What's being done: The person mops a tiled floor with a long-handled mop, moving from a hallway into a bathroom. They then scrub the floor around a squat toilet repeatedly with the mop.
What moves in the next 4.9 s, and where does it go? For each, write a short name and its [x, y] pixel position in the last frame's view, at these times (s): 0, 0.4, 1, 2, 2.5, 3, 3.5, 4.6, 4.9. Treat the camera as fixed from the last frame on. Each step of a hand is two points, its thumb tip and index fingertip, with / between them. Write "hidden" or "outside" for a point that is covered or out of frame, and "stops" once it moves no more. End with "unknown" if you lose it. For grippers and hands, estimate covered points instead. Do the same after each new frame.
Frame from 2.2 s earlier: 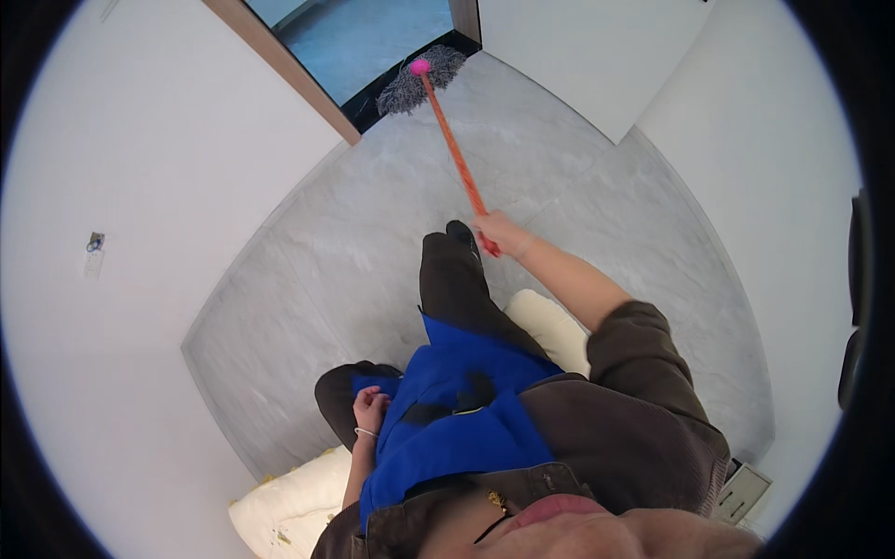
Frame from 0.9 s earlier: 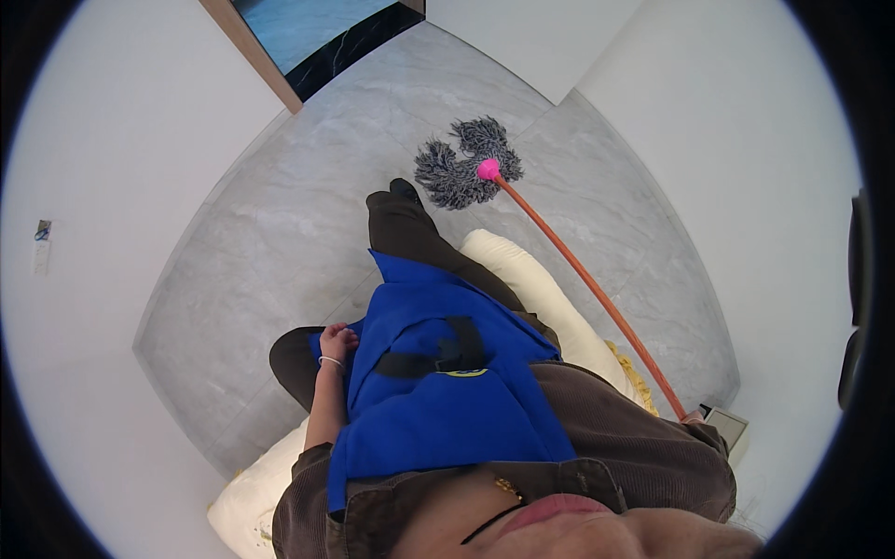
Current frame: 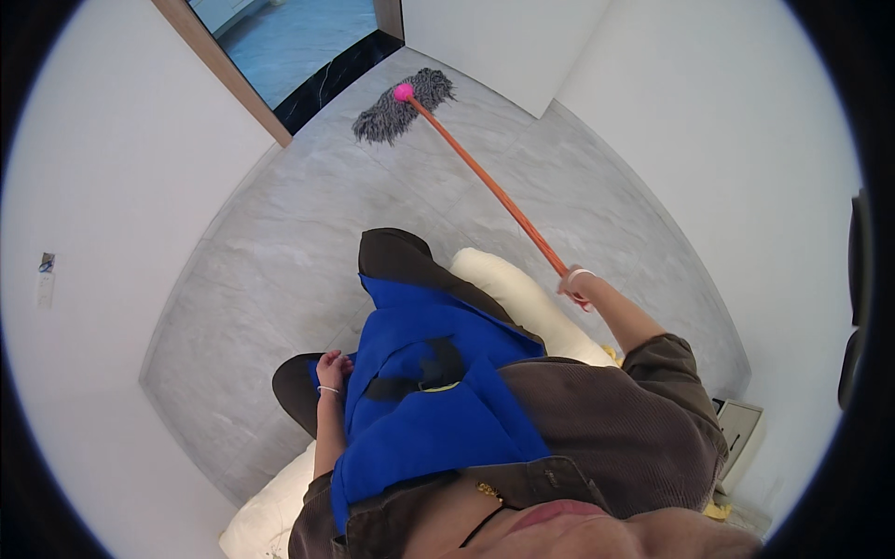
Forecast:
grey string mop with orange handle: [470, 162] [417, 102] [457, 133] [508, 201] [448, 127] [476, 114] [545, 180] [625, 270] [623, 286]
left hand: [339, 356]/[337, 350] [336, 339]/[334, 334] [335, 347]/[334, 341] [354, 338]/[353, 335] [349, 337]/[347, 334] [350, 338]/[348, 333] [440, 305]/[446, 287] [366, 381]/[366, 358] [323, 344]/[333, 335]
right hand: [558, 290]/[565, 293] [440, 186]/[451, 193] [552, 240]/[554, 239] [603, 333]/[603, 331] [479, 205]/[482, 203] [494, 158]/[502, 163] [564, 245]/[565, 248] [625, 334]/[628, 346] [635, 356]/[636, 361]

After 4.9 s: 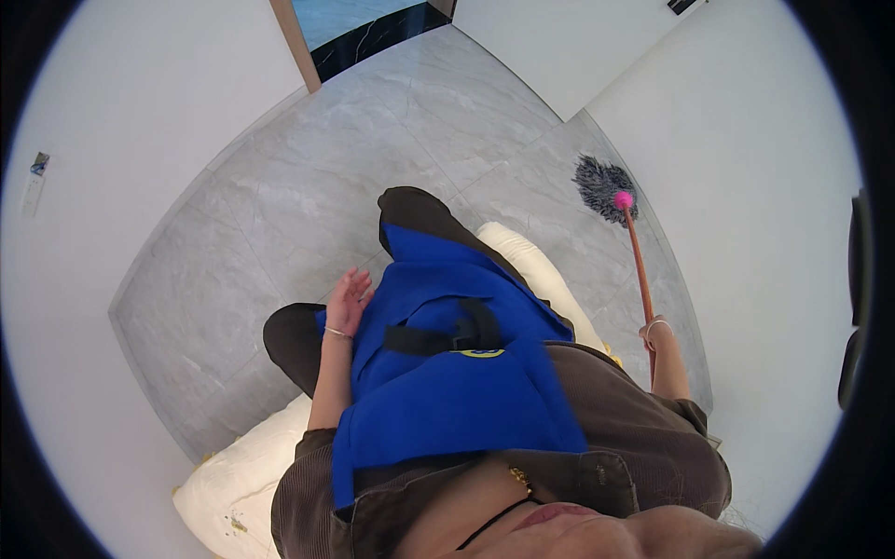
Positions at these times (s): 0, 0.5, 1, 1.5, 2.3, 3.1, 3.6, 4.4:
grey string mop with orange handle: [640, 268] [600, 262] [467, 136] [441, 101] [492, 176] [461, 172] [444, 111] [434, 158]
left hand: [347, 278]/[357, 272] [358, 294]/[360, 291] [322, 259]/[325, 256] [365, 300]/[365, 296] [585, 299]/[599, 280] [571, 324]/[592, 316] [510, 232]/[528, 222] [487, 277]/[487, 277]
right hand: [644, 335]/[645, 339] [632, 379]/[639, 371] [567, 255]/[572, 243] [450, 139]/[457, 148] [569, 275]/[563, 283] [506, 246]/[500, 256] [458, 182]/[465, 192] [381, 413]/[368, 410]

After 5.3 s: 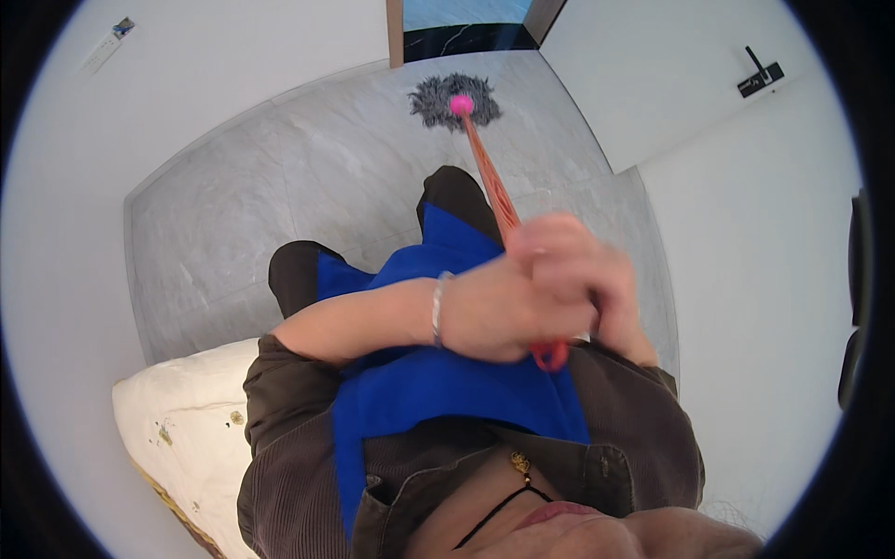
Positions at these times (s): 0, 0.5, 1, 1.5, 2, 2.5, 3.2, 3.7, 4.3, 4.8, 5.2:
grey string mop with orange handle: [485, 165] [535, 40] outside outside outside outside outside outside outside outside outside
left hand: [550, 332]/[562, 336] [670, 208]/[670, 197] outside outside outside outside outside outside outside outside outside
right hand: [605, 295]/[529, 240] [716, 241]/[695, 182] outside outside outside unknown

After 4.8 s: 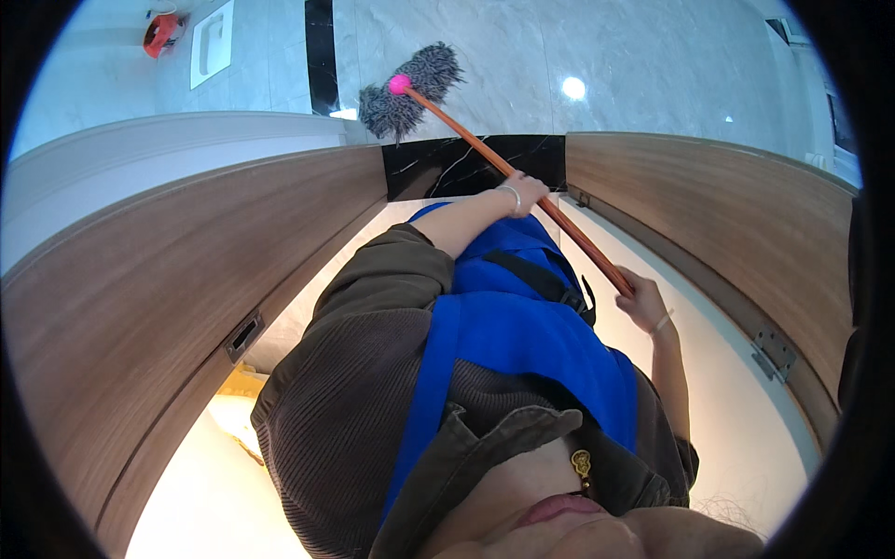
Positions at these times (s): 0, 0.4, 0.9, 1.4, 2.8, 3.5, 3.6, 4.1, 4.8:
grey string mop with orange handle: [482, 150] [463, 67] [411, 33] outside outside outside outside outside outside
left hand: [526, 206]/[540, 201] [499, 111]/[500, 106] [510, 79]/[515, 75] outside outside outside outside outside outside
right hand: [618, 299]/[613, 269] [576, 181]/[571, 152] [637, 96]/[623, 68] outside outside outside outside unknown

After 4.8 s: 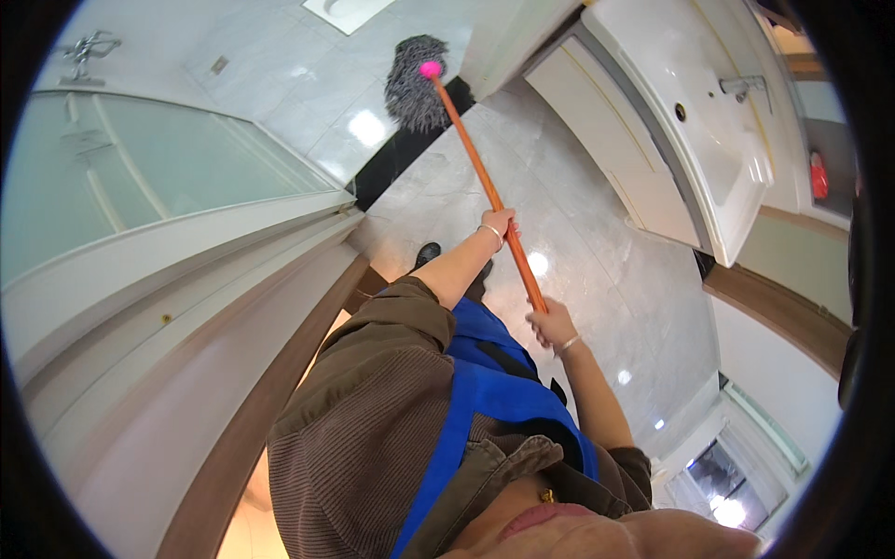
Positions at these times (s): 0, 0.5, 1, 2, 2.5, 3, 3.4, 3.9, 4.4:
grey string mop with orange handle: [471, 150] [544, 165] [541, 146] outside outside outside hidden hidden hidden
left hand: [511, 210]/[510, 214] [571, 220]/[568, 226] [572, 204]/[568, 207] outside outside outside unknown
right hand: [525, 318]/[526, 309] [608, 307]/[601, 298] [655, 320]/[645, 317] outside outside outside unknown

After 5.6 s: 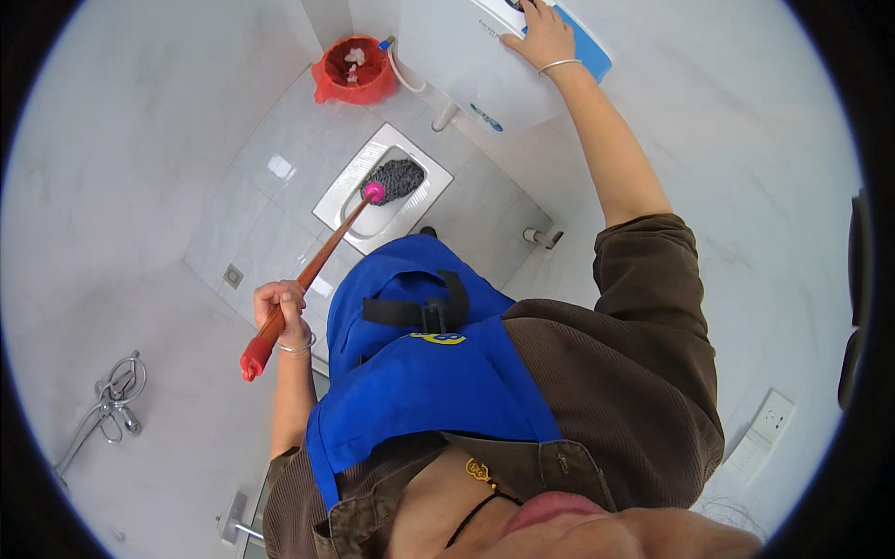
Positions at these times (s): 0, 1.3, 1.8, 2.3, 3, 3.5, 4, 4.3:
grey string mop with orange handle: [333, 242] [390, 177] [463, 146] [459, 147] [476, 152] [455, 147] [443, 145] [493, 138]
left hand: [280, 292]/[277, 294] [413, 179]/[409, 179] [426, 130]/[416, 149] [416, 136]/[410, 150] [438, 143]/[429, 158] [436, 139]/[427, 149] [425, 123]/[417, 132] [454, 149]/[428, 152]
right hand: [501, 37]/[520, 3] [513, 53]/[536, 29] [537, 55]/[558, 36] [539, 54]/[560, 34] [539, 55]/[558, 35] [549, 51]/[570, 33] [545, 53]/[564, 37] [542, 52]/[562, 33]

